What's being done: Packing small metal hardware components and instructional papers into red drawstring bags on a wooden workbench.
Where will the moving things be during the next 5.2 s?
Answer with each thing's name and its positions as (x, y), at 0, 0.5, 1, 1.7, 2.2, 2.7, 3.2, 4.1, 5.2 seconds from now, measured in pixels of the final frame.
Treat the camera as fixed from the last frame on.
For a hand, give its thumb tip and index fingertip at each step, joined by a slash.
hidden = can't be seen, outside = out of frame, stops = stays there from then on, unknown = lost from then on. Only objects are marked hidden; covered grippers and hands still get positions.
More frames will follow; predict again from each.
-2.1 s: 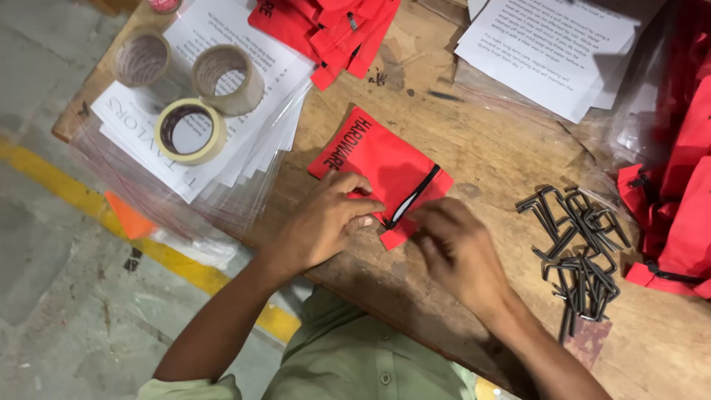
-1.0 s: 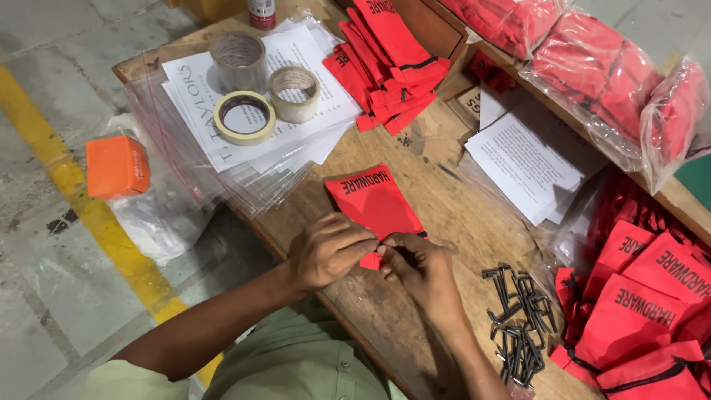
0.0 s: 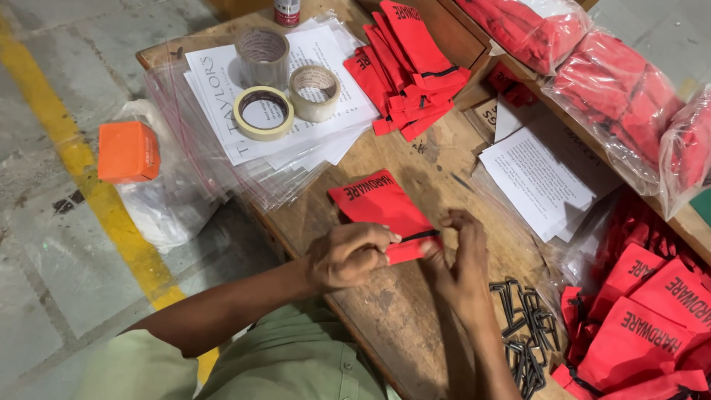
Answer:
red HARDWARE zip pouch: (386, 213) (518, 51) (413, 31) (403, 41) (415, 53) (410, 39) (401, 41) hidden hidden
left hand: (388, 255)/(362, 259) (373, 223)/(382, 210) (372, 226)/(391, 201) (384, 242)/(394, 219) (386, 240)/(397, 213) (388, 240)/(397, 214) (382, 231)/(394, 204) (386, 214)/(397, 199) (380, 215)/(382, 206)
right hand: (425, 241)/(444, 222) (534, 122)/(543, 39) (457, 70)/(434, 7) (395, 102)/(393, 36) (438, 90)/(416, 42) (371, 93)/(405, 16) (368, 87)/(400, 29) (425, 315)/(441, 293) (465, 372)/(484, 366)

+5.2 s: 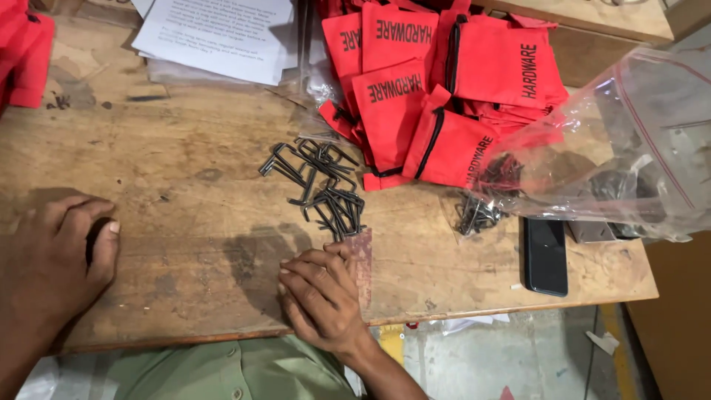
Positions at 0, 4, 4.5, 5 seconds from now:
handful of small black screws: hidden (650, 184) (691, 190) (517, 236)
right hand: (286, 285)/(285, 272) (677, 172)/(665, 178) outside/(704, 180) (527, 201)/(517, 221)

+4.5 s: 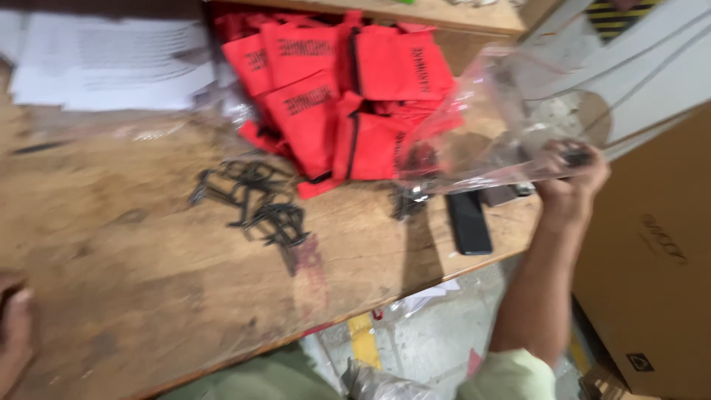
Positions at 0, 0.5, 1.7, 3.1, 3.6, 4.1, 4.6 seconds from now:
white printed instruction sheet: (128, 64) (128, 64) (128, 64) (128, 64) (105, 55) outside outside
handful of small black screws: (574, 159) (453, 238) (148, 158) (164, 165) stops
left hand: (25, 306)/(25, 302) (55, 312)/(42, 301) (48, 306)/(34, 290) (37, 298)/(22, 280) (43, 302)/(27, 283) outside outside
right hand: (585, 143)/(580, 150) (452, 206)/(448, 226) (142, 184)/(138, 161) (130, 125)/(119, 92) (72, 80)/(82, 89) outside (67, 242)/(77, 204)

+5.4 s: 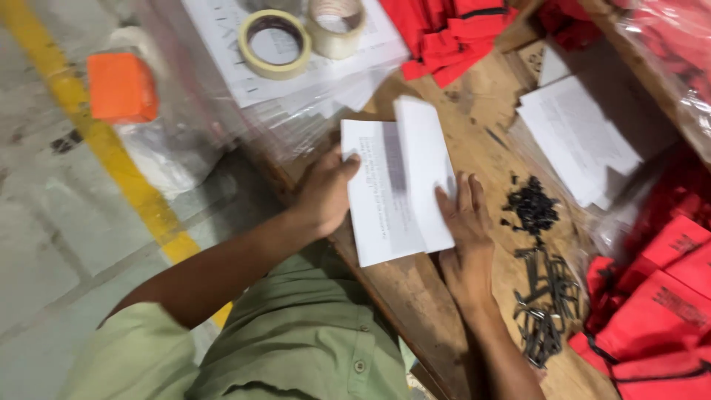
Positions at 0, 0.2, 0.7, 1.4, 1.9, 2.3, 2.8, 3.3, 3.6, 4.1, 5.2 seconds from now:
white printed instruction sheet: (402, 187) (389, 188) (390, 185) (391, 184) (399, 195) (398, 199) (399, 195) (427, 204) (439, 168) (412, 174) (424, 175)
left hand: (359, 158)/(374, 149) (350, 152)/(369, 150) (356, 151)/(374, 150) (358, 154)/(376, 152) (359, 158)/(364, 162) (359, 181)/(390, 150) (359, 181)/(385, 146) (389, 167)/(455, 145) (414, 253)/(425, 205) (395, 240)/(390, 220) (393, 234)/(397, 221)
right hand: (449, 238)/(442, 188) (410, 250)/(398, 206) (400, 259)/(384, 207) (392, 258)/(382, 204) (416, 169)/(422, 140) (400, 179)/(419, 144) (422, 246)/(437, 216) (441, 214)/(432, 218) (459, 197)/(447, 185) (428, 224)/(414, 193) (430, 232)/(410, 196)

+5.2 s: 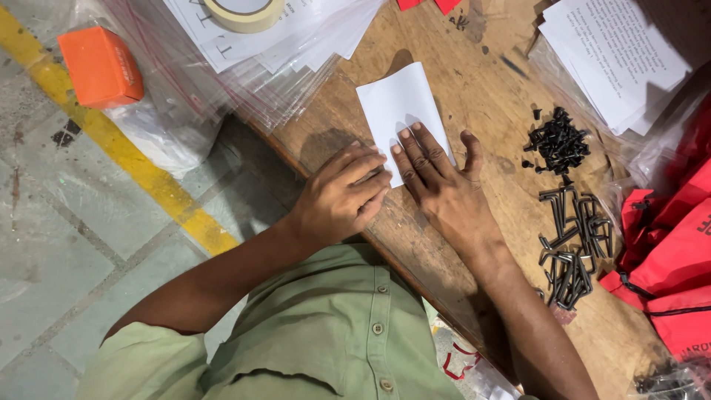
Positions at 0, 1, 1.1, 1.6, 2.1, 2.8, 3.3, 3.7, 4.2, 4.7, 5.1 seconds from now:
red HARDWARE zip pouch: (680, 261) (680, 261) (680, 261) (680, 261) (680, 261) (680, 261) (680, 261) (696, 227) (411, 146) (368, 124) (376, 125)
white printed instruction sheet: (403, 120) (398, 121) (398, 119) (397, 133) (385, 116) (397, 142) (380, 138) (380, 146) (344, 124) (445, 173) (473, 182)
left hand: (381, 190)/(384, 176) (390, 201)/(406, 189) (390, 194)/(410, 189) (377, 152)/(379, 145) (365, 197)/(375, 180) (390, 122)/(373, 75) (374, 107)/(368, 103) (371, 118)/(361, 115) (316, 88)/(318, 67) (444, 147)/(457, 97) (408, 161)/(406, 155)
right hand: (423, 183)/(397, 147) (445, 189)/(451, 164) (446, 189)/(453, 165) (444, 167)/(438, 135) (402, 137)/(411, 101) (419, 111)/(414, 110) (649, 188)/outside outside (440, 146)/(430, 135) (465, 202)/(458, 188) (472, 216)/(531, 187)

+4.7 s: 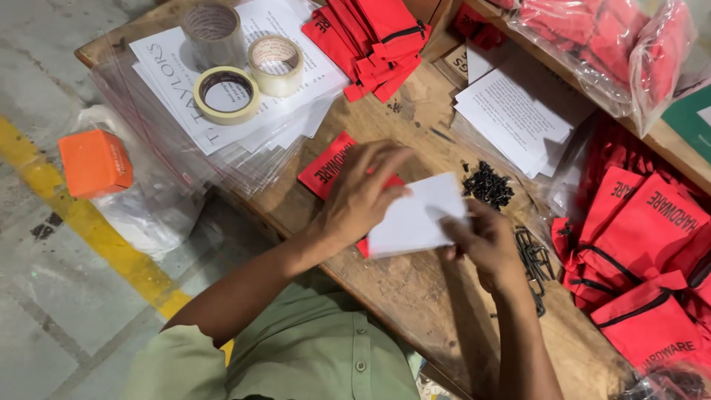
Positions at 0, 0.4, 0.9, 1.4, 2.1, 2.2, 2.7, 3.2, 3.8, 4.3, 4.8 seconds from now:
red HARDWARE zip pouch: (344, 180) (353, 181) (364, 181) (377, 174) (376, 189) (375, 188) (372, 201) (391, 194) (398, 201) (385, 193) (364, 178)
white printed instruction sheet: (417, 214) (440, 219) (420, 240) (403, 255) (415, 253) (417, 254) (419, 238) (425, 235) (418, 232) (412, 229) (401, 207)
left hand: (409, 192)/(411, 153) (384, 208)/(382, 203) (399, 199)/(390, 196) (406, 199)/(411, 188) (400, 229)/(410, 219) (391, 226)/(398, 216) (402, 235)/(412, 224) (421, 226)/(429, 210) (425, 251)/(446, 234) (396, 235)/(421, 217) (392, 212)/(404, 195)
right hand: (437, 237)/(430, 226) (444, 248)/(488, 217) (413, 257)/(414, 246) (405, 269)/(398, 249) (410, 250)/(405, 246) (410, 246)/(406, 243) (430, 248)/(428, 253) (423, 245)/(439, 227) (422, 252)/(448, 223) (462, 239)/(469, 227) (513, 248)/(518, 242)

